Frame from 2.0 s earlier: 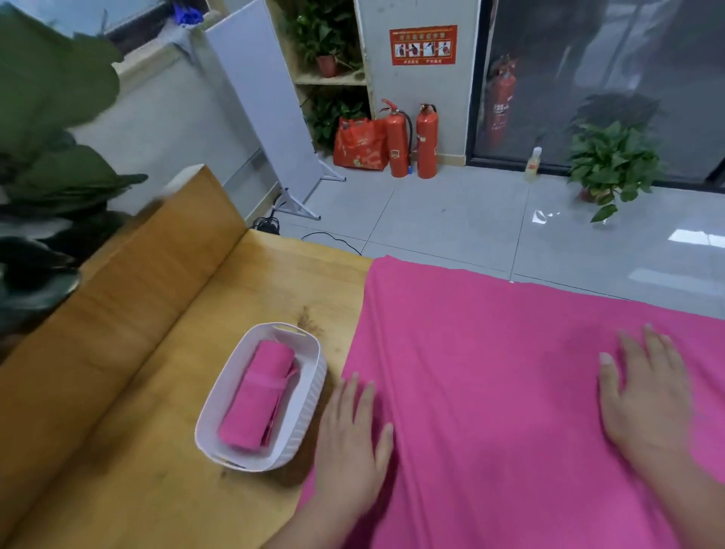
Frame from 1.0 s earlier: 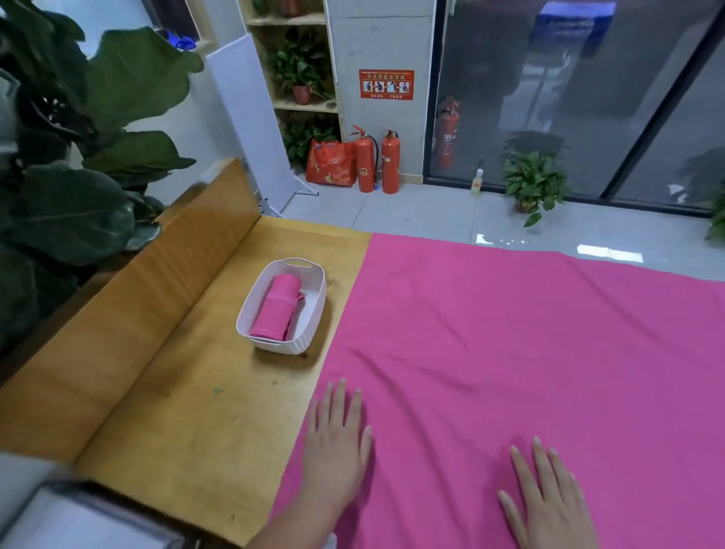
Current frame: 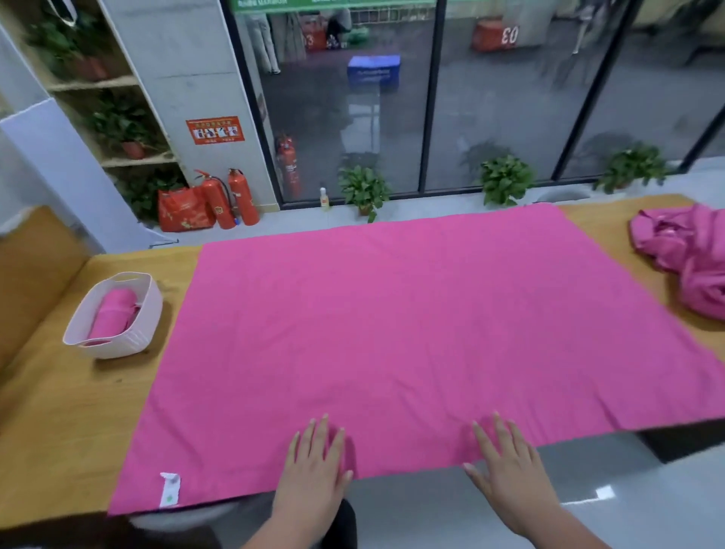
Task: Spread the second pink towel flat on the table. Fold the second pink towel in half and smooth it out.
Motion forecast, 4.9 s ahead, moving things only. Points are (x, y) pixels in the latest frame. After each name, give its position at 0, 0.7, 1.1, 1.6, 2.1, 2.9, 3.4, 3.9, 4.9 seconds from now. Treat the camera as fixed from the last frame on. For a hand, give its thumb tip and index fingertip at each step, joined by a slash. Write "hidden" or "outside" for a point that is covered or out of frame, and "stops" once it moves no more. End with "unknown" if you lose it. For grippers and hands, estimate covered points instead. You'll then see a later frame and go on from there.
large pink towel: (402, 323) (413, 311) (444, 295) (475, 300) (495, 310) (467, 314) (389, 320) (346, 307) (288, 329)
left hand: (346, 483)/(334, 450) (480, 402)/(469, 383) (522, 381)/(504, 368) (568, 409)/(534, 394) (586, 439)/(549, 416) (413, 469)/(381, 445) (290, 489)/(265, 470) (226, 437)/(217, 425) (152, 399)/(156, 364)
right hand: (465, 455)/(475, 437) (601, 403)/(612, 385) (647, 346)/(648, 341) (665, 354)/(658, 330) (680, 381)/(664, 366) (507, 424)/(496, 383) (384, 452)/(370, 410) (297, 414)/(307, 408) (179, 409)/(195, 390)

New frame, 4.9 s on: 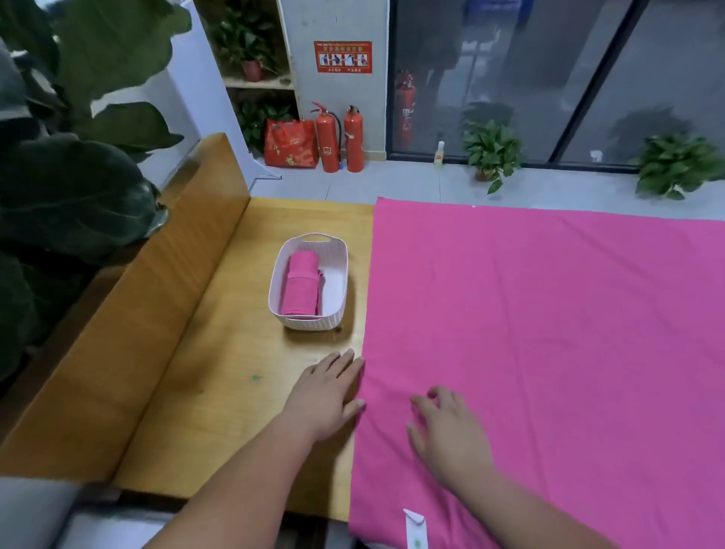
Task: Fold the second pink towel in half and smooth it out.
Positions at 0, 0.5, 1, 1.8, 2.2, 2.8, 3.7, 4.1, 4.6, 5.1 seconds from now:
large pink towel: (555, 362) (519, 363) (548, 366) (651, 366) outside outside outside outside outside outside
left hand: (364, 398)/(360, 354) (349, 381)/(350, 341) (388, 337)/(376, 304) (406, 268)/(403, 251) (537, 223)/(510, 197) outside outside outside outside outside
right hand: (407, 425)/(413, 400) (346, 449)/(372, 398) (396, 446)/(383, 398) (417, 414)/(417, 367) (619, 388)/(640, 327) outside outside outside outside outside

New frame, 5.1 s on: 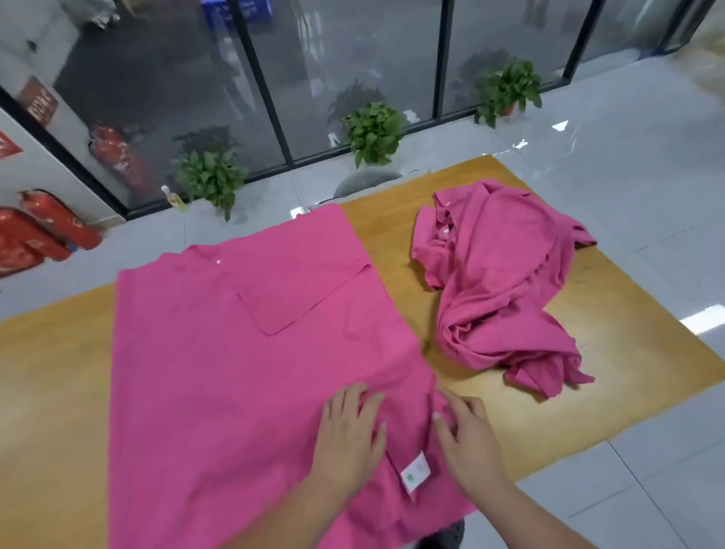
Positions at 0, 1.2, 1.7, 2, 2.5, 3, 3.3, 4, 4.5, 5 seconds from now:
large pink towel: (266, 374) (268, 422) (279, 419) (280, 422) (285, 421) (279, 432) (281, 433) (272, 436) (243, 457) (247, 449)
left hand: (385, 431)/(382, 401) outside outside outside outside outside outside outside outside outside
right hand: (437, 415)/(438, 386) (476, 475)/(478, 442) (494, 494)/(494, 502) (492, 493)/(499, 524) (496, 496)/(497, 479) (482, 475)/(482, 474) (504, 487)/(502, 488) outside/(407, 541) outside outside

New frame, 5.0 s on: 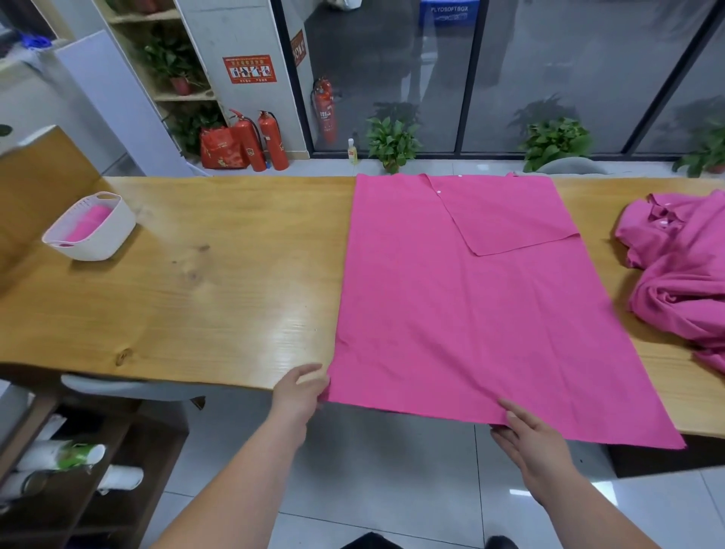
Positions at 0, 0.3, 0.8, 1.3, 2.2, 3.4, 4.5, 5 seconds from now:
large pink towel: (476, 292) (470, 295) (480, 294) (476, 299) (432, 328) (442, 336) stops
left hand: (326, 378)/(319, 368) (321, 406)/(311, 405) (341, 333)/(342, 303) (336, 339)/(336, 305) (270, 469)/(290, 438) (396, 386)/(386, 367) (423, 299)/(414, 276) (425, 314)/(415, 295)
right hand: (508, 418)/(499, 403) (503, 424)/(496, 407) (514, 413)/(525, 387) (527, 425)/(527, 398) (502, 493)/(493, 474) (522, 394)/(524, 369) (565, 281)/(569, 275) (517, 332)/(523, 320)

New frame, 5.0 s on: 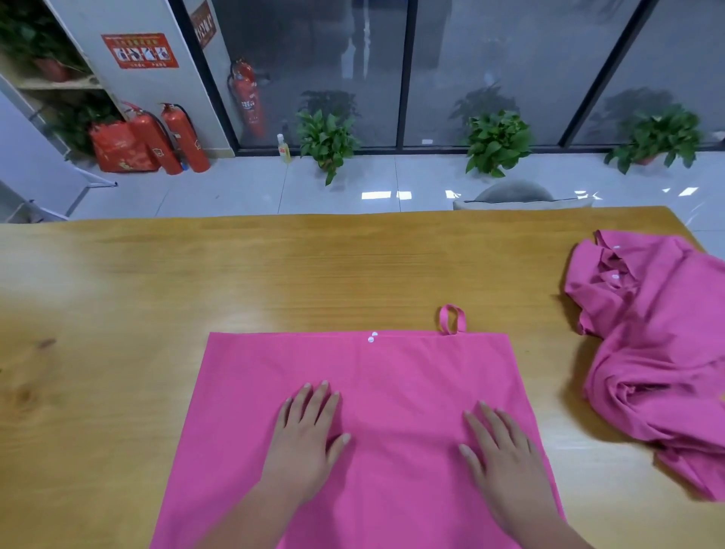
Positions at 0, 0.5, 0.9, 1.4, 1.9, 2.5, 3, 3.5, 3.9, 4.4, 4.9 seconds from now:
large pink towel: (368, 453) (377, 478) (385, 472) (381, 461) (385, 465) (396, 473) (396, 465) (384, 462) (398, 462) (378, 469) (369, 471)
left hand: (347, 434)/(336, 397) (353, 395)/(354, 372) (369, 363)/(365, 362) (374, 364)/(366, 363) (377, 364)/(362, 364) (358, 352)/(344, 360) (362, 357)/(331, 363) (385, 395)/(379, 383) (393, 426)/(386, 386) (335, 413)/(328, 378) (220, 382)/(216, 366)
right hand: (461, 448)/(467, 418) (501, 390)/(502, 359) (501, 372)/(507, 368) (504, 373)/(512, 373) (514, 368)/(519, 372) (537, 362)/(538, 369) (531, 358)/(536, 362) (516, 364)/(521, 365) (474, 415)/(476, 378) (376, 424)/(377, 383) (363, 418)/(372, 380)

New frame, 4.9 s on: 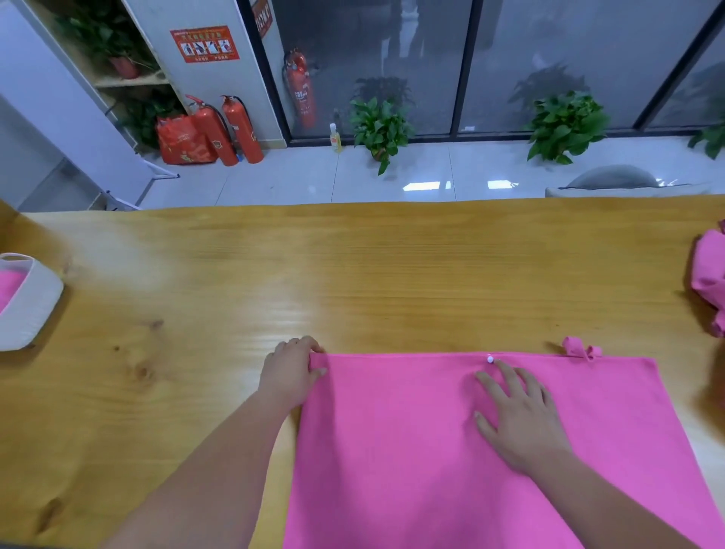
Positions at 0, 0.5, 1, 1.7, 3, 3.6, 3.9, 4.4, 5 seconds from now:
large pink towel: (487, 470) (497, 471) (477, 464) (476, 447) (480, 392) (475, 372) (458, 342) (465, 359) (453, 362)
left hand: (322, 369)/(316, 353) (368, 386)/(361, 383) (308, 336)/(302, 342) (383, 366)/(369, 334) (385, 349)/(366, 316) (395, 391)/(379, 353) (384, 315)/(368, 285) (366, 403)/(352, 364) (365, 476)/(354, 425)
right hand: (475, 414)/(479, 376) (485, 401)/(480, 374) (491, 403)/(479, 371) (482, 377)/(485, 340) (556, 354)/(568, 322) (555, 409)/(569, 370) (522, 323)/(534, 296) (566, 415)/(581, 376) (563, 480)/(585, 439)

